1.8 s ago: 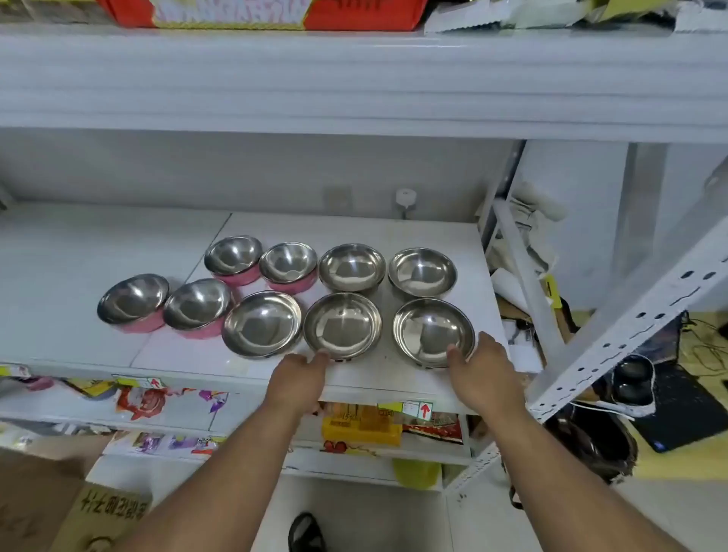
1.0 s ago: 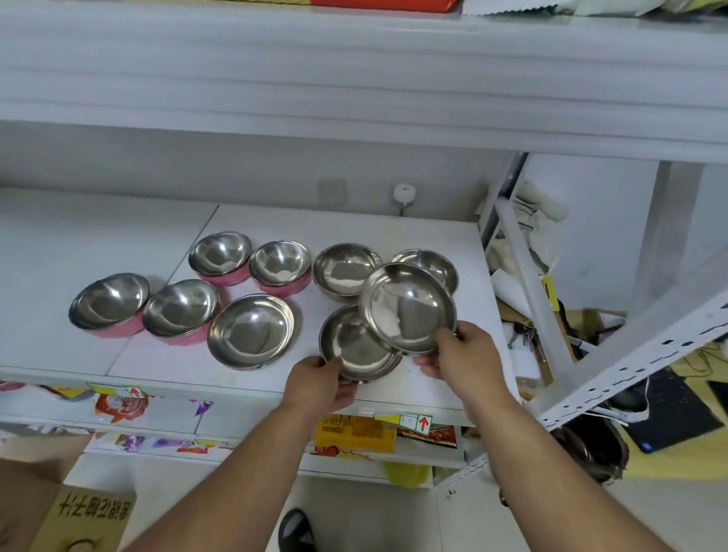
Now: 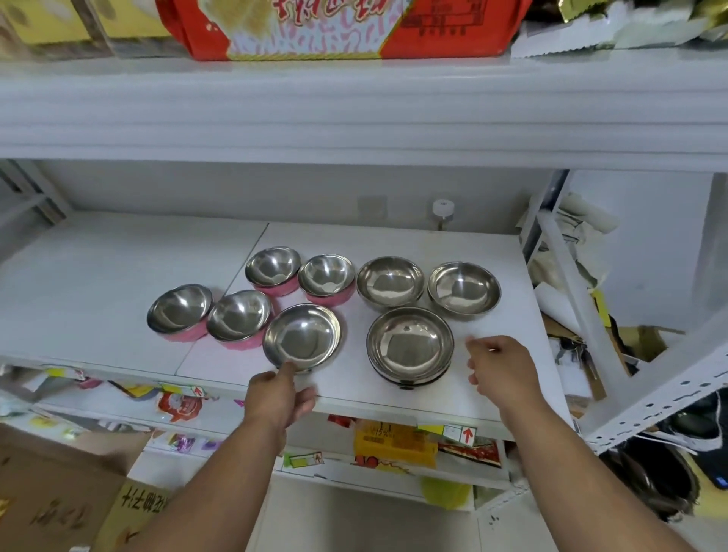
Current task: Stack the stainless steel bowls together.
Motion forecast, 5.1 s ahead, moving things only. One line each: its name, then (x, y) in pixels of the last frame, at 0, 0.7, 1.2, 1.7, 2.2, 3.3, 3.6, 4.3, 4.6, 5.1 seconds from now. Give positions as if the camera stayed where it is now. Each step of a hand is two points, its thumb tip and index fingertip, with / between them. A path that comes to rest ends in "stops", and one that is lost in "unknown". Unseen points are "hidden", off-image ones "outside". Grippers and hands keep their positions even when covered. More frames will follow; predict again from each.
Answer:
stainless steel bowl: (301, 337) (303, 337) (328, 309) (405, 318) (404, 354) stops
stainless steel bowl: (463, 289) (458, 286) (467, 283) (483, 262) (420, 316) (411, 343) stops
stainless steel bowl: (390, 282) (390, 282) (390, 282) (390, 282) (390, 282) (391, 281) (393, 270) (411, 297) (410, 320) (413, 323)
left hand: (296, 362)/(296, 374) (292, 364)/(299, 361) (304, 328)/(305, 330) (367, 320)/(372, 321) (365, 323)/(369, 334) (370, 302)/(382, 291) (367, 285)/(380, 278) (353, 300)/(380, 293) (359, 323)/(378, 309) (351, 357)/(343, 322)
right hand: (467, 335)/(468, 345) (478, 312)/(474, 321) (482, 312)/(469, 315) (512, 294)/(501, 298) (450, 336)/(446, 344) (428, 282)/(422, 287) (430, 273)/(416, 279) (472, 297)/(445, 305) (467, 325)/(444, 326) (385, 386)/(397, 345)

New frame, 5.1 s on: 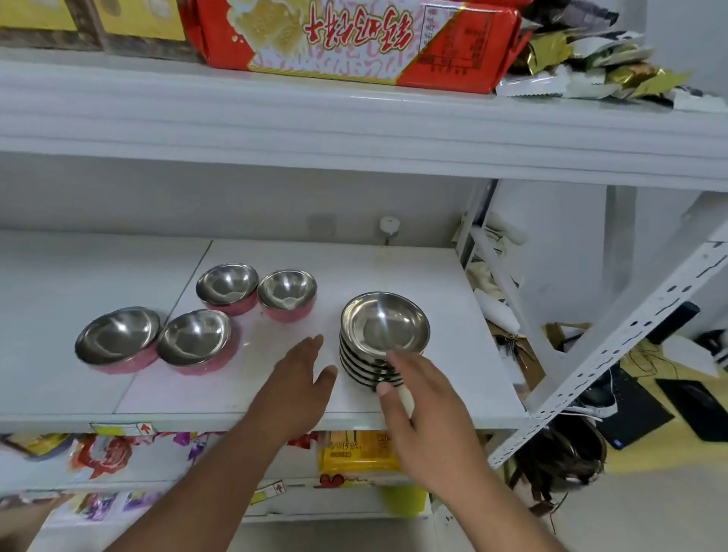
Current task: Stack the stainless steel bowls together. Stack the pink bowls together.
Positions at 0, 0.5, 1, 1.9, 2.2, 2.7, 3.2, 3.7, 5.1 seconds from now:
pink steel-lined bowl: (118, 339) (118, 339) (118, 339) (118, 339) (121, 336) (180, 343) (202, 364) stops
pink steel-lined bowl: (197, 340) (197, 340) (197, 340) (197, 340) (197, 340) (199, 305) (199, 335) (197, 348) (197, 348)
pink steel-lined bowl: (227, 288) (227, 288) (227, 288) (227, 288) (227, 288) (227, 288) (227, 288) (227, 288) (167, 269)
pink steel-lined bowl: (287, 294) (287, 294) (287, 294) (287, 294) (287, 294) (287, 294) (287, 294) (287, 294) (267, 272)
left hand: (333, 364)/(319, 331) (269, 425)/(247, 379) (192, 444)/(177, 392) (76, 346)/(57, 339) (80, 353)/(97, 348) (145, 342)/(154, 338) (148, 357)/(166, 349) (146, 308)/(152, 302) (125, 271)/(136, 275)
right hand: (381, 382)/(385, 344) (306, 440)/(310, 385) (249, 446)/(267, 389) (197, 345)/(228, 350) (213, 353)/(208, 360) (214, 315)/(202, 325) (212, 339)/(214, 360) (247, 320)/(250, 335) (272, 287)/(263, 296)

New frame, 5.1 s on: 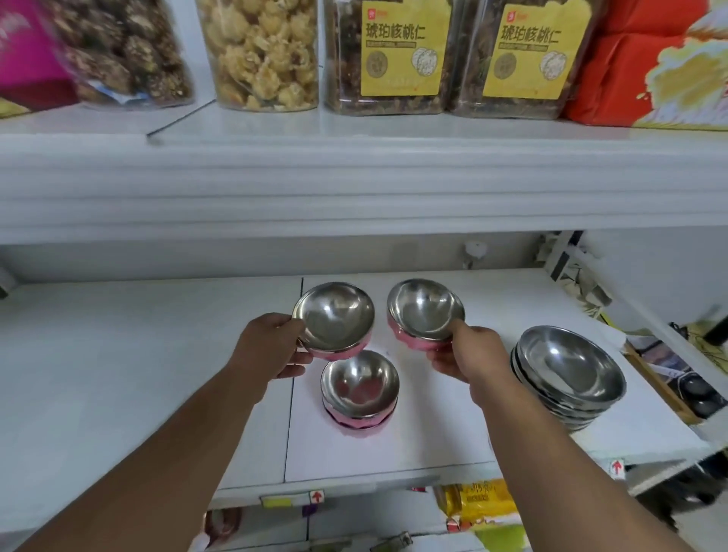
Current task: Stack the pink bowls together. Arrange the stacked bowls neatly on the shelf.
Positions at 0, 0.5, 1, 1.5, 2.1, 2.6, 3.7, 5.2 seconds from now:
pink steel-lined bowl: (359, 419) (359, 419) (359, 419) (359, 419) (359, 419) (364, 423) (251, 407) (256, 346)
pink steel-lined bowl: (359, 387) (359, 387) (359, 387) (359, 387) (359, 387) (364, 409) (247, 393) (251, 333)
pink steel-lined bowl: (333, 320) (350, 365) (355, 385) (359, 397) (359, 397) (362, 396) (239, 379) (247, 318)
pink steel-lined bowl: (425, 313) (428, 318) (386, 336) (361, 359) (362, 359) (362, 359) (239, 344) (243, 291)
left hand: (300, 326)/(308, 329) (314, 365)/(316, 374) (318, 363)/(323, 382) (308, 367)/(325, 369) (311, 398)/(318, 382) (324, 390)/(342, 378) (199, 373)/(221, 363) (215, 344)/(219, 332)
right hand: (451, 331)/(437, 341) (460, 342)/(445, 351) (423, 350)/(413, 366) (402, 363)/(400, 378) (410, 399)/(411, 414) (400, 397)/(376, 397) (274, 381)/(252, 386) (272, 341)/(257, 341)

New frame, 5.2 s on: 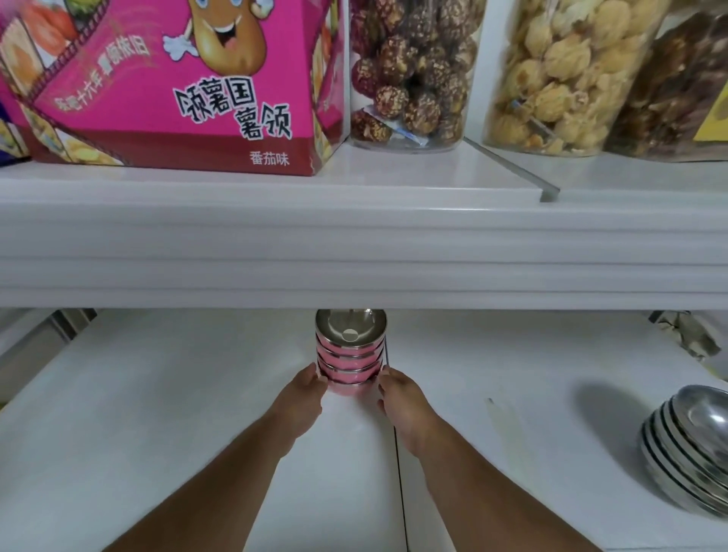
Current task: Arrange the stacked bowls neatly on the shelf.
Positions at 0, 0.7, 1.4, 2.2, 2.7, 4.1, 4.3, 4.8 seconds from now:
stainless steel bowl: (685, 494) (685, 494) (685, 494) (685, 494) (719, 506) (459, 482) stops
stainless steel bowl: (692, 481) (692, 481) (692, 481) (692, 481) (723, 496) (461, 473) stops
stainless steel bowl: (698, 468) (698, 468) (698, 468) (698, 468) (727, 485) (462, 462) stops
stainless steel bowl: (705, 451) (705, 451) (705, 451) (705, 451) outside (464, 448) stops
stainless steel bowl: (710, 423) (710, 423) (710, 423) (710, 423) (727, 437) (463, 416) stops
left hand: (322, 383)/(318, 369) (416, 477)/(404, 432) outside (704, 496)/(664, 461) (689, 449)/(696, 445) (414, 433)/(434, 429) (414, 437)/(429, 429) (428, 467)/(432, 445)
right hand: (384, 384)/(369, 384) (453, 472)/(462, 431) outside outside outside (508, 438)/(484, 441) (512, 441)/(485, 445) (525, 473)/(501, 471)

